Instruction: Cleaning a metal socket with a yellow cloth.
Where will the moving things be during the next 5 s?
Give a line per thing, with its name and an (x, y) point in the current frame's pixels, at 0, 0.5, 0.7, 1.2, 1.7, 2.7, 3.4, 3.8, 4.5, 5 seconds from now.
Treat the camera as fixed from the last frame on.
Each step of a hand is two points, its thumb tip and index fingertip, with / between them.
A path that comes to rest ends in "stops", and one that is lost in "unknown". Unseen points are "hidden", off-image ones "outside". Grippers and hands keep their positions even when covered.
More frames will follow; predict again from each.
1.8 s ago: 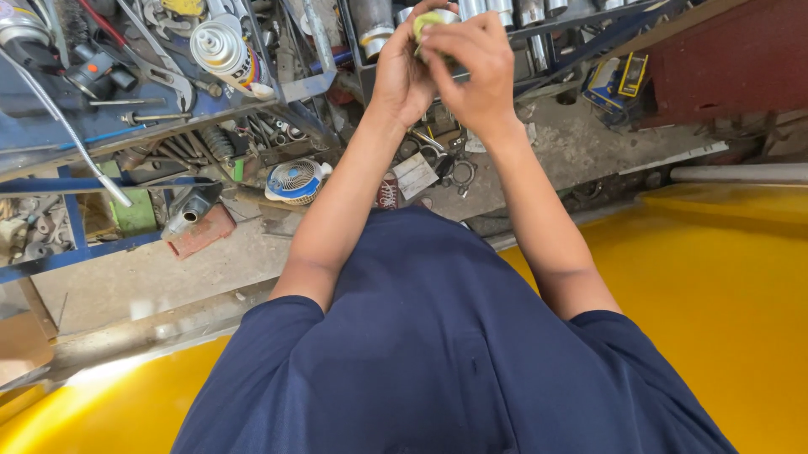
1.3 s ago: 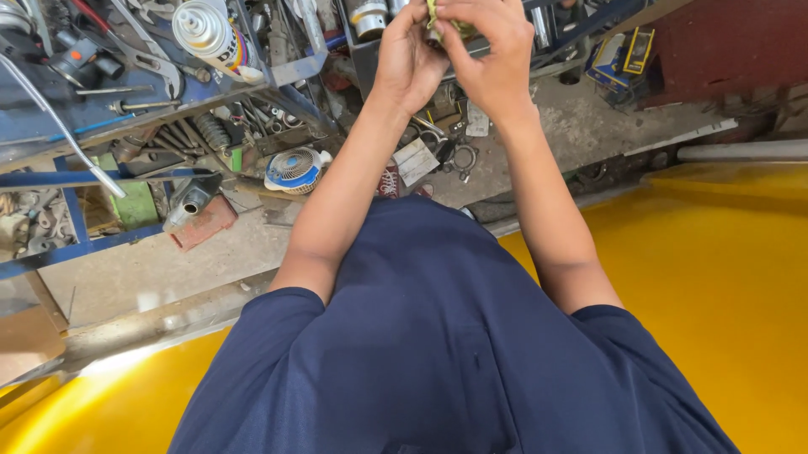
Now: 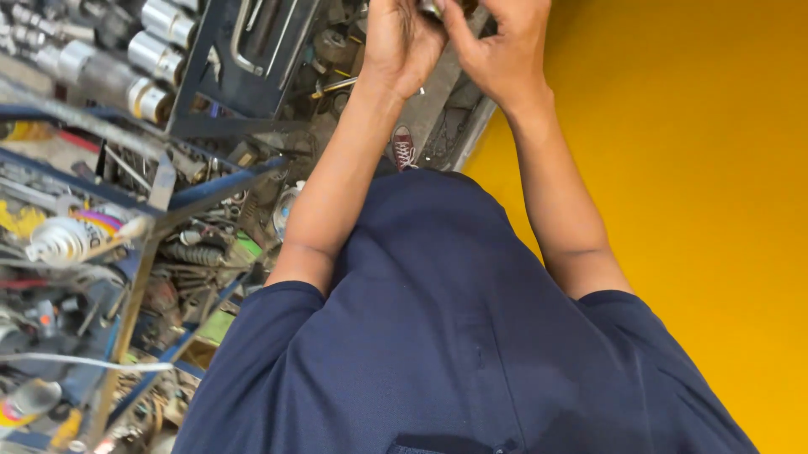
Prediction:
large chrome socket: (386, 20) (477, 13) (475, 11) outside outside outside outside outside outside outside
yellow cloth: (371, 13) outside outside outside outside outside outside outside outside outside

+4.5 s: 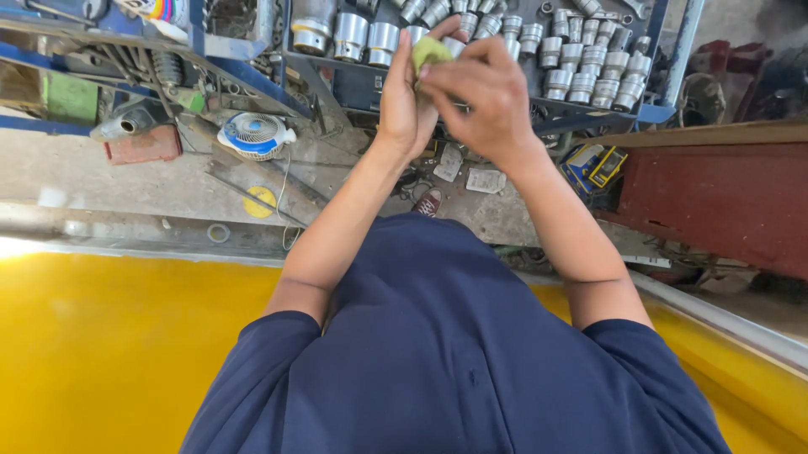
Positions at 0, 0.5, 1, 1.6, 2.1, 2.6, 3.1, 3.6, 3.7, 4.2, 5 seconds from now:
large chrome socket: (443, 55) (426, 53) (428, 66) (429, 68) (426, 67) (431, 72) (422, 73) (418, 72) (421, 70) (429, 67) (428, 45)
yellow cloth: (429, 55) (416, 50) (435, 19) (436, 19) (428, 46) (435, 33) (422, 38) (418, 54) (424, 33) (437, 36) (414, 58)
left hand: (401, 35)/(454, 21) (385, 30)/(438, 23) (391, 34)/(430, 25) (389, 33)/(436, 22) (404, 34)/(443, 26) (405, 36)/(442, 25) (390, 35)/(439, 20) (381, 36)/(437, 17) (388, 38)/(434, 8) (411, 45)/(440, 24) (385, 28)/(439, 26)
right hand: (433, 79)/(431, 67) (420, 79)/(414, 67) (433, 56)/(428, 39) (437, 54)/(434, 39) (429, 74)/(425, 62) (433, 69)/(428, 56) (428, 75)/(420, 58) (421, 85)/(411, 72) (429, 64)/(428, 45) (443, 70)/(440, 60) (420, 85)/(407, 77)

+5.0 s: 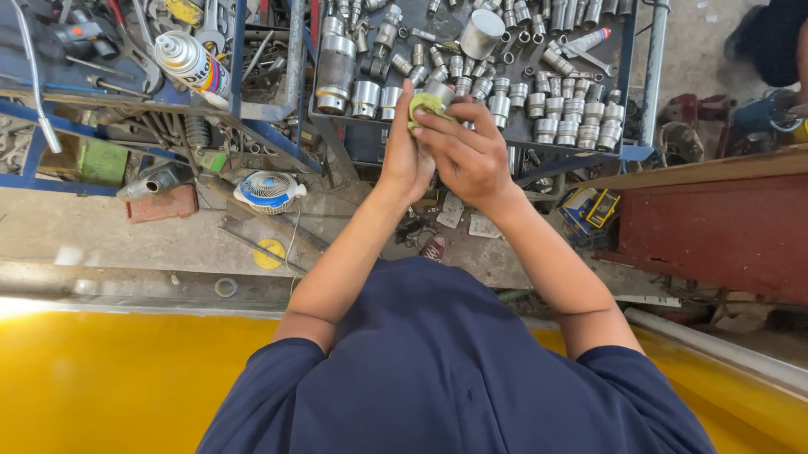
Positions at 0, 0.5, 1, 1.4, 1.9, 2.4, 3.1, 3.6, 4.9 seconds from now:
large chrome socket: (436, 101) (431, 116) (428, 121) (425, 117) (429, 137) (416, 144) (432, 146) (442, 133) (615, 300)
yellow cloth: (427, 108) (433, 97) (437, 115) (432, 134) (428, 128) (422, 127) (431, 118) (446, 139) (676, 318)
left hand: (400, 88)/(444, 86) (408, 93)/(442, 93) (406, 96)/(442, 102) (403, 97)/(436, 103) (406, 99)/(441, 115) (395, 107)/(424, 116) (404, 111)/(443, 119) (419, 106)/(451, 118) (645, 280)/(640, 305)
right hand: (431, 130)/(422, 123) (445, 122)/(430, 112) (447, 141)/(435, 134) (444, 153)/(431, 150) (439, 147)/(436, 140) (431, 150)/(430, 146) (441, 142)/(439, 133) (450, 161)/(444, 157) (643, 329)/(664, 327)

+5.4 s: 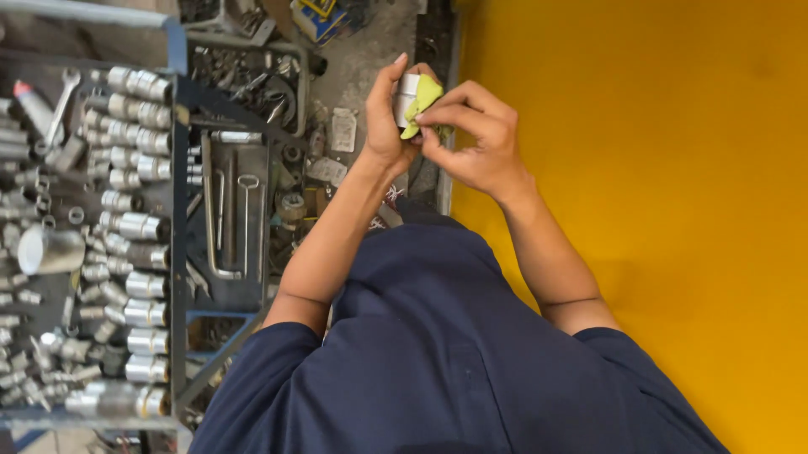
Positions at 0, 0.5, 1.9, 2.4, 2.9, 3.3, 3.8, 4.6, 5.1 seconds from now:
large chrome socket: (409, 101) (454, 100) (482, 37) (459, 19) (458, 21) (446, 10) (441, 9) outside (431, 11)
yellow cloth: (424, 101) (476, 66) outside outside outside outside outside outside outside
left hand: (399, 59)/(426, 81) (451, 50)/(476, 74) outside/(501, 6) outside outside outside outside outside outside
right hand: (430, 127)/(425, 112) (473, 90)/(478, 74) (511, 13)/outside (488, 8)/outside outside outside (457, 11)/outside (449, 19)/(448, 3) outside

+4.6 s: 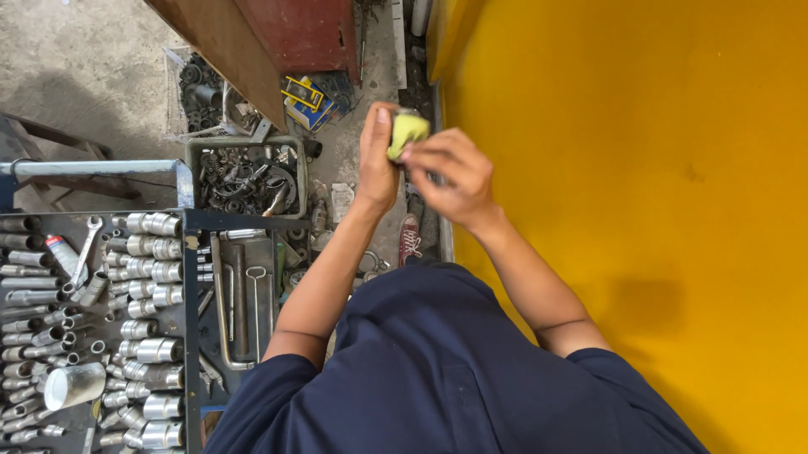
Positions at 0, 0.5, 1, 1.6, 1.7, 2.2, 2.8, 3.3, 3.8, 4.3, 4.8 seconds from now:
large chrome socket: (404, 131) (397, 154) (388, 158) (388, 160) (382, 166) (381, 164) (391, 133) (408, 137) (405, 142) (398, 148) (381, 162)
yellow cloth: (408, 132) (403, 123) (399, 135) (390, 149) (389, 164) (400, 159) (424, 128) (414, 111) (406, 117) (391, 149) (382, 154)
left hand: (381, 112)/(402, 121) (382, 121)/(406, 131) (381, 126)/(404, 134) (381, 136)/(404, 143) (379, 134)/(402, 143) (369, 132)/(394, 143) (421, 144)/(381, 91) (419, 154)/(403, 117) (414, 155)/(403, 126) (400, 155)/(393, 121) (380, 168)/(368, 127)
right hand: (413, 161)/(409, 154) (420, 143)/(414, 131) (419, 156)/(408, 146) (403, 171)/(394, 165) (407, 184)/(396, 178) (417, 180)/(410, 174) (442, 141)/(441, 131) (420, 141)/(414, 130) (413, 153)/(403, 145) (414, 182)/(398, 174) (414, 173)/(393, 170)

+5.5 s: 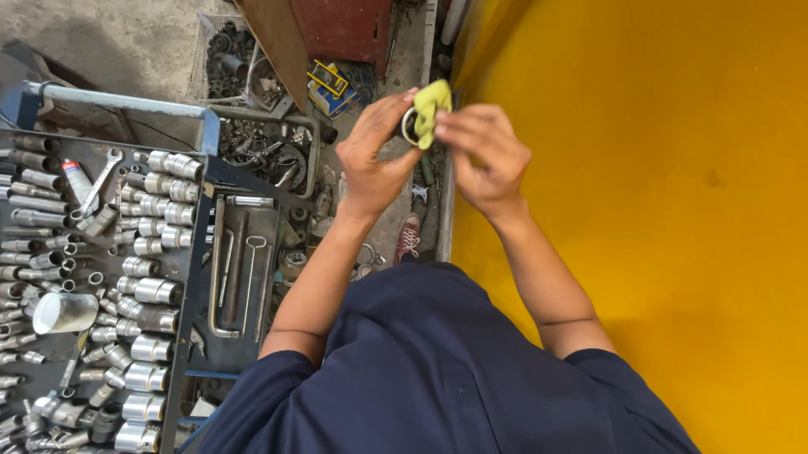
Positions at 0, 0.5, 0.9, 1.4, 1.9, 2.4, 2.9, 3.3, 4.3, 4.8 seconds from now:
large chrome socket: (418, 125) (424, 142) (388, 142) (253, 194) (158, 325) (169, 298) (160, 272) (167, 270) hidden hidden
yellow cloth: (432, 107) (429, 104) (402, 110) (274, 174) (217, 290) (182, 285) (169, 259) (179, 255) (177, 223) (154, 210)
smaller chrome socket: (177, 237) (177, 237) (177, 237) (177, 237) (177, 237) hidden hidden hidden (169, 236) (143, 233)
left hand: (426, 138)/(412, 94) (436, 156)/(419, 110) (410, 167)/(384, 110) (280, 206)/(235, 169) (169, 320)/(142, 310) (165, 289)/(153, 288) (189, 282)/(145, 275) (195, 277)/(154, 274) (187, 244)/(156, 236) (157, 238)/(132, 228)
right hand: (451, 131)/(442, 124) (443, 127)/(442, 122) (415, 139)/(413, 133) (294, 195)/(288, 188) (213, 268)/(205, 280) (188, 306)/(133, 298) (183, 282)/(130, 271) (189, 276)/(142, 264) (189, 239)/(155, 229) (157, 235)/(151, 220)

